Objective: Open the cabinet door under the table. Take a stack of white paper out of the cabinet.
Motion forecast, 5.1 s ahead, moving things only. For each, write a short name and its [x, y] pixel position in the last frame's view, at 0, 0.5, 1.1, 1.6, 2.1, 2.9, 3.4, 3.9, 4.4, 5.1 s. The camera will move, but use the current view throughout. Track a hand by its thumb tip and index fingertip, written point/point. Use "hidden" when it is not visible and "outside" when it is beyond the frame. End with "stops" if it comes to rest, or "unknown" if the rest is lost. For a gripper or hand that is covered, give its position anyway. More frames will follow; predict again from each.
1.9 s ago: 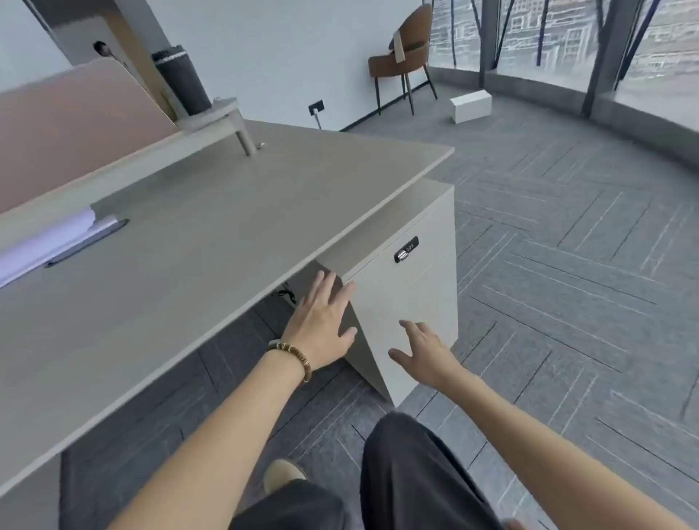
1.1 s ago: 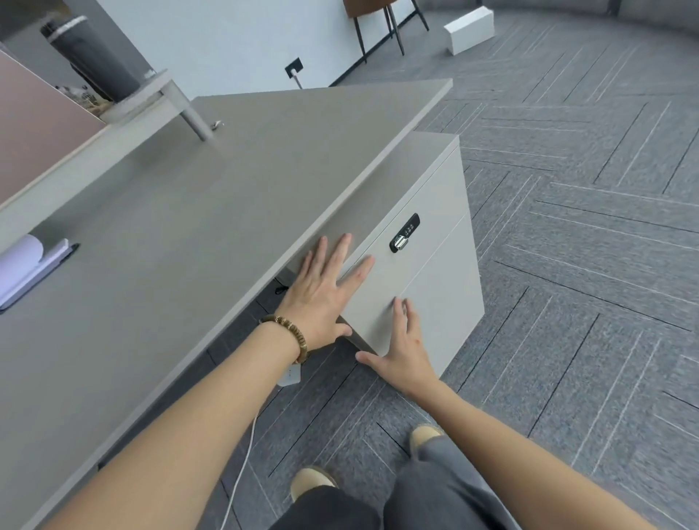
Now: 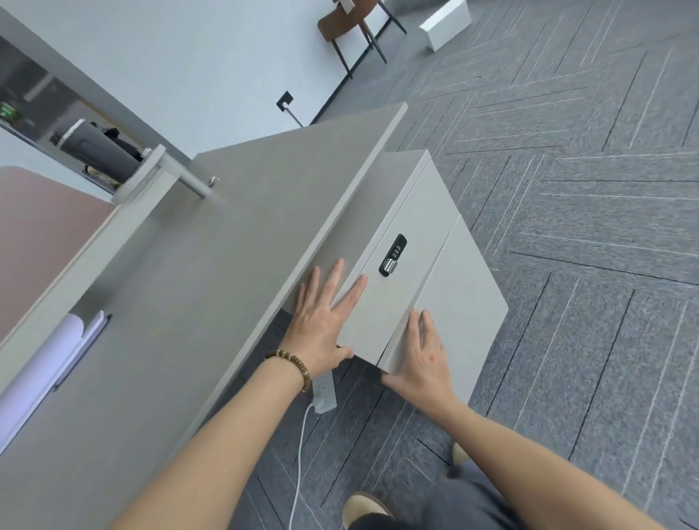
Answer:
light gray cabinet door: [453, 311] [479, 313] [546, 300] [544, 276] [574, 257] stops
stack of white paper: hidden hidden [432, 333] [432, 333] [432, 333] [432, 333] [432, 333] [420, 330] [420, 330] [468, 358]
left hand: [348, 348]/[362, 272] [375, 359]/[364, 270] [403, 365]/[373, 269] [407, 356]/[370, 267] [456, 347]/[424, 296] [451, 353]/[418, 341] [451, 358]/[417, 359] [453, 357]/[420, 364] [457, 357]/[423, 361] [495, 401]/[456, 397]
right hand: [381, 376]/[417, 309] [457, 397]/[467, 322] [635, 322]/[621, 284] [588, 282]/[620, 215] [531, 298]/[544, 252] [470, 338]/[480, 323] [463, 338]/[468, 320] [461, 336]/[469, 319] [464, 327]/[468, 320] [535, 368]/[533, 359]

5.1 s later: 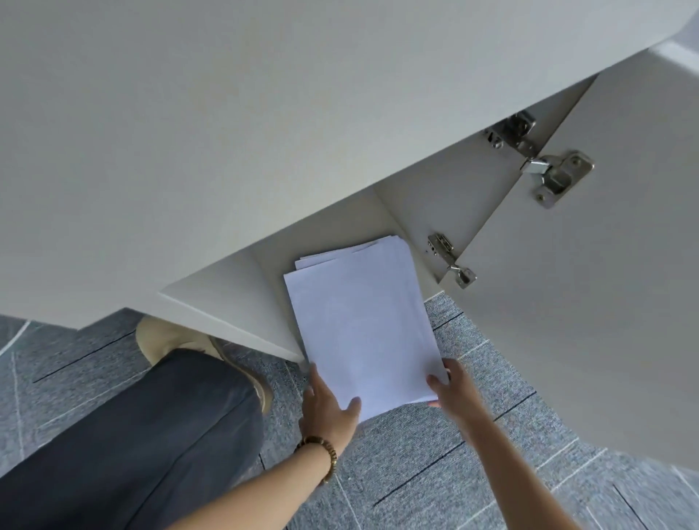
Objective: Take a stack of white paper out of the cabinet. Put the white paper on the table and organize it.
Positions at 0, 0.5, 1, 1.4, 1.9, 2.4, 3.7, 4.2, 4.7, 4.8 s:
stack of white paper: [365, 327] [367, 325] [374, 342] [411, 454] hidden hidden hidden hidden hidden hidden
left hand: [359, 397]/[312, 360] [349, 373]/[334, 367] [346, 388]/[342, 354] [335, 470]/[338, 404] unknown
right hand: [433, 382]/[436, 365] [400, 360]/[417, 344] [417, 379]/[421, 360] [473, 489]/[471, 447] unknown

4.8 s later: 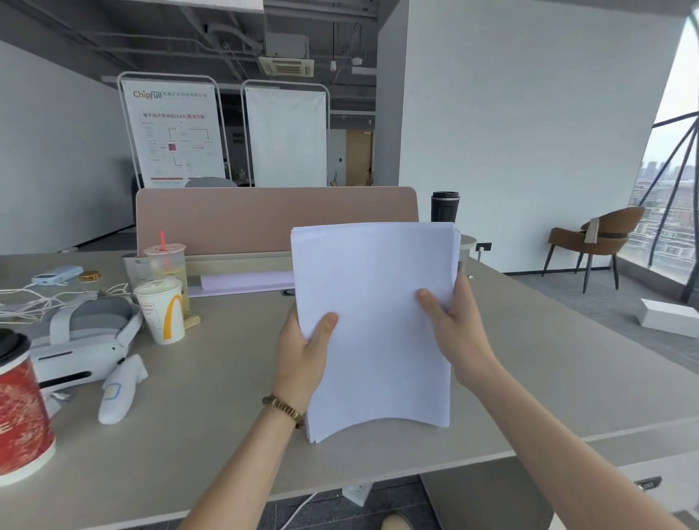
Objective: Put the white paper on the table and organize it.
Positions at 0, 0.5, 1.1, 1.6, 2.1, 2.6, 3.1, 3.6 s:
stack of white paper: [377, 326] [373, 321] [373, 317] [370, 316] [436, 334] [484, 342] [499, 326] [496, 310]
left hand: [332, 312]/[326, 294] [346, 344]/[339, 334] [354, 362]/[345, 347] [355, 373]/[347, 361] [425, 362]/[404, 344] [473, 365]/[458, 349] [488, 339]/[472, 330] [492, 317]/[463, 317]
right hand: [421, 287]/[432, 287] [416, 316]/[422, 307] [410, 341]/[423, 327] [413, 365]/[422, 362] [480, 351]/[488, 350] [521, 358]/[529, 358] [527, 336]/[535, 331] [527, 318]/[539, 323]

